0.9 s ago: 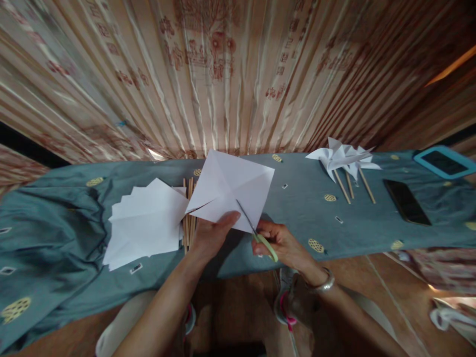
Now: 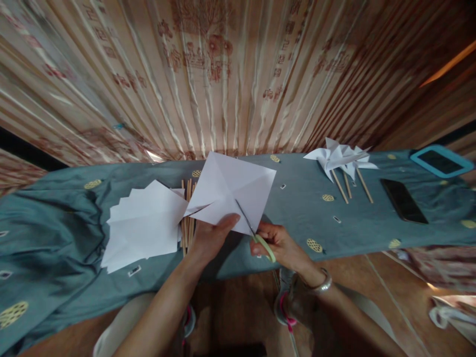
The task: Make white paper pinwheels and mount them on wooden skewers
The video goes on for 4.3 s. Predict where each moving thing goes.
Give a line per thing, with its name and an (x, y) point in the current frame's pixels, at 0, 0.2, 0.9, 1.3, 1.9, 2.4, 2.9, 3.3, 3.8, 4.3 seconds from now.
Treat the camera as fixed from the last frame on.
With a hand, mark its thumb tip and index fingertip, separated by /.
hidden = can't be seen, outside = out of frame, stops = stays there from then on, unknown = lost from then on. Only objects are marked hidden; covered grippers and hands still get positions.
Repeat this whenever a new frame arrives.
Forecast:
creased white paper square: (231, 192) (231, 193) (231, 194) (233, 195) (232, 195) (229, 195) (244, 213) (257, 228) (257, 197) (235, 197)
green-handled scissors: (254, 233) (255, 234) (254, 234) (255, 234) (255, 234) (257, 240) (301, 208) (293, 206) (290, 200) (272, 201)
right hand: (251, 251)/(254, 247) (251, 251)/(254, 248) (250, 250)/(254, 250) (251, 250)/(255, 249) (249, 252)/(258, 251) (254, 261)/(250, 253) (294, 215)/(284, 210) (282, 216)/(278, 206) (273, 205)/(275, 202) (257, 206)/(258, 204)

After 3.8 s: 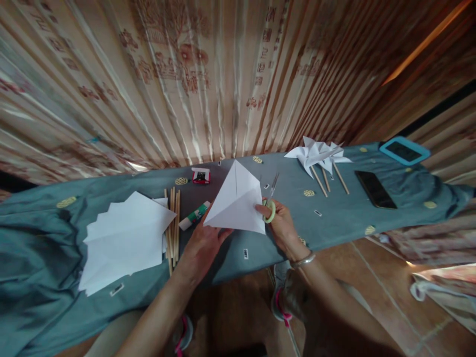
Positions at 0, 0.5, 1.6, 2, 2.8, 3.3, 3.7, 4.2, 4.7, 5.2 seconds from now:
creased white paper square: (237, 201) (217, 203) (198, 191) (200, 191) (199, 188) (198, 187) (199, 188) (199, 189) (197, 189) (195, 187)
green-handled scissors: (270, 201) (253, 204) (236, 243) (237, 244) (235, 241) stops
left hand: (215, 224)/(223, 207) (205, 207)/(203, 201) (181, 199)/(180, 189) (184, 198)/(184, 190) (201, 207)/(188, 190) (201, 208)/(186, 190) (200, 208)/(186, 191) stops
right hand: (254, 207)/(257, 204) (238, 210)/(241, 208) (235, 257)/(227, 254) (233, 259)/(227, 253) (231, 256)/(226, 252) stops

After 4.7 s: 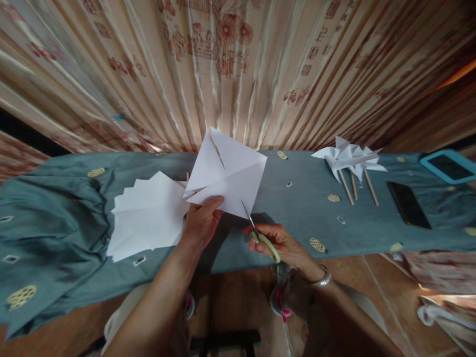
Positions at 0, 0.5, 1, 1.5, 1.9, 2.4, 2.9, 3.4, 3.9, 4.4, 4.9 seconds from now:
creased white paper square: (226, 176) (225, 173) (223, 172) (223, 172) (228, 176) (230, 178) (231, 179) (233, 180) (236, 180) (240, 182) (241, 183)
left hand: (228, 195)/(215, 180) (228, 195)/(216, 180) (227, 195)/(215, 180) (227, 195)/(215, 180) (230, 197)/(218, 183) (231, 198)/(219, 191) (233, 199)/(222, 192) (234, 200)/(224, 191) (236, 201)/(226, 191) (240, 204)/(231, 195) (240, 205)/(232, 199)
right hand: (252, 248)/(245, 240) (251, 249)/(244, 239) (250, 248)/(245, 238) (249, 247)/(245, 237) (250, 246)/(245, 237) (250, 245)/(245, 236) (249, 244)/(247, 238) (249, 245)/(248, 239) (250, 242)/(248, 239) (252, 243)/(252, 237) (251, 243)/(247, 220)

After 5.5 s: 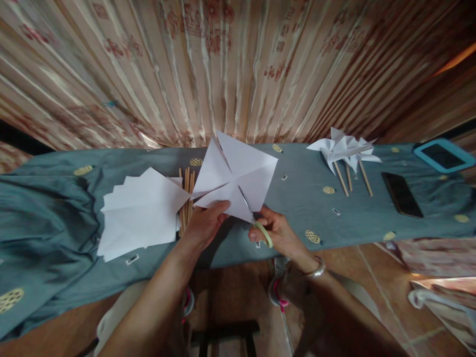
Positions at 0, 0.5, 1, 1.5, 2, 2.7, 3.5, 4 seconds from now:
creased white paper square: (234, 178) (236, 180) (236, 180) (216, 176) (246, 202) (247, 184) (197, 160) (210, 171)
green-handled scissors: (254, 220) (256, 220) (256, 219) (266, 229) (298, 191) (285, 186) (254, 217) (245, 221)
left hand: (235, 201)/(229, 195) (237, 203)/(230, 194) (236, 203)/(230, 194) (215, 191)/(210, 176) (230, 215)/(229, 207) (230, 201)/(238, 195) (204, 172)/(188, 157) (216, 183)/(207, 169)
right hand: (245, 239)/(241, 212) (246, 238)/(242, 214) (245, 238)/(241, 213) (265, 250)/(252, 231) (282, 204)/(282, 185) (268, 191)/(270, 188) (247, 225)/(237, 216) (239, 232)/(235, 225)

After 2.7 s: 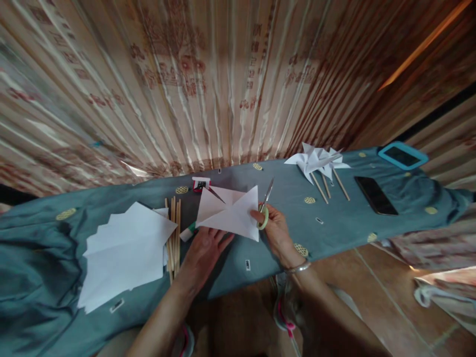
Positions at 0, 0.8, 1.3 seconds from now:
creased white paper square: (230, 209) (179, 195) (193, 203)
green-handled scissors: (265, 206) (239, 242) (231, 247)
left hand: (210, 232)/(219, 223) (186, 205)/(171, 192) (199, 214)/(190, 200)
right hand: (250, 214)/(253, 210) (231, 253)/(223, 243) (226, 259)/(222, 252)

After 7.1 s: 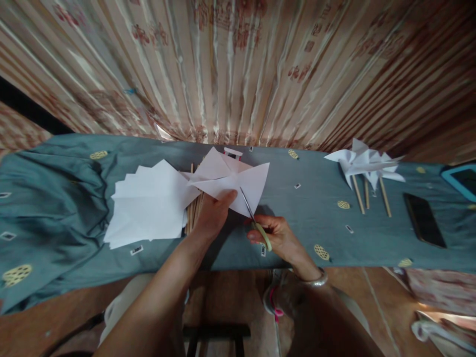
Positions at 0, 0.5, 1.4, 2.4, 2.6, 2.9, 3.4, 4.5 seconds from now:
creased white paper square: (234, 179) (237, 179) (241, 180) (241, 180) (241, 181) (240, 181) hidden (253, 225)
green-handled scissors: (255, 222) (257, 222) (257, 221) (256, 219) (256, 219) (256, 221) (284, 225) (296, 204)
right hand: (244, 239)/(244, 229) (247, 236)/(246, 230) (246, 237)/(247, 226) (245, 236)/(248, 231) (245, 237)/(247, 228) (246, 236)/(246, 228) (272, 235)/(274, 222) (291, 211)/(292, 200)

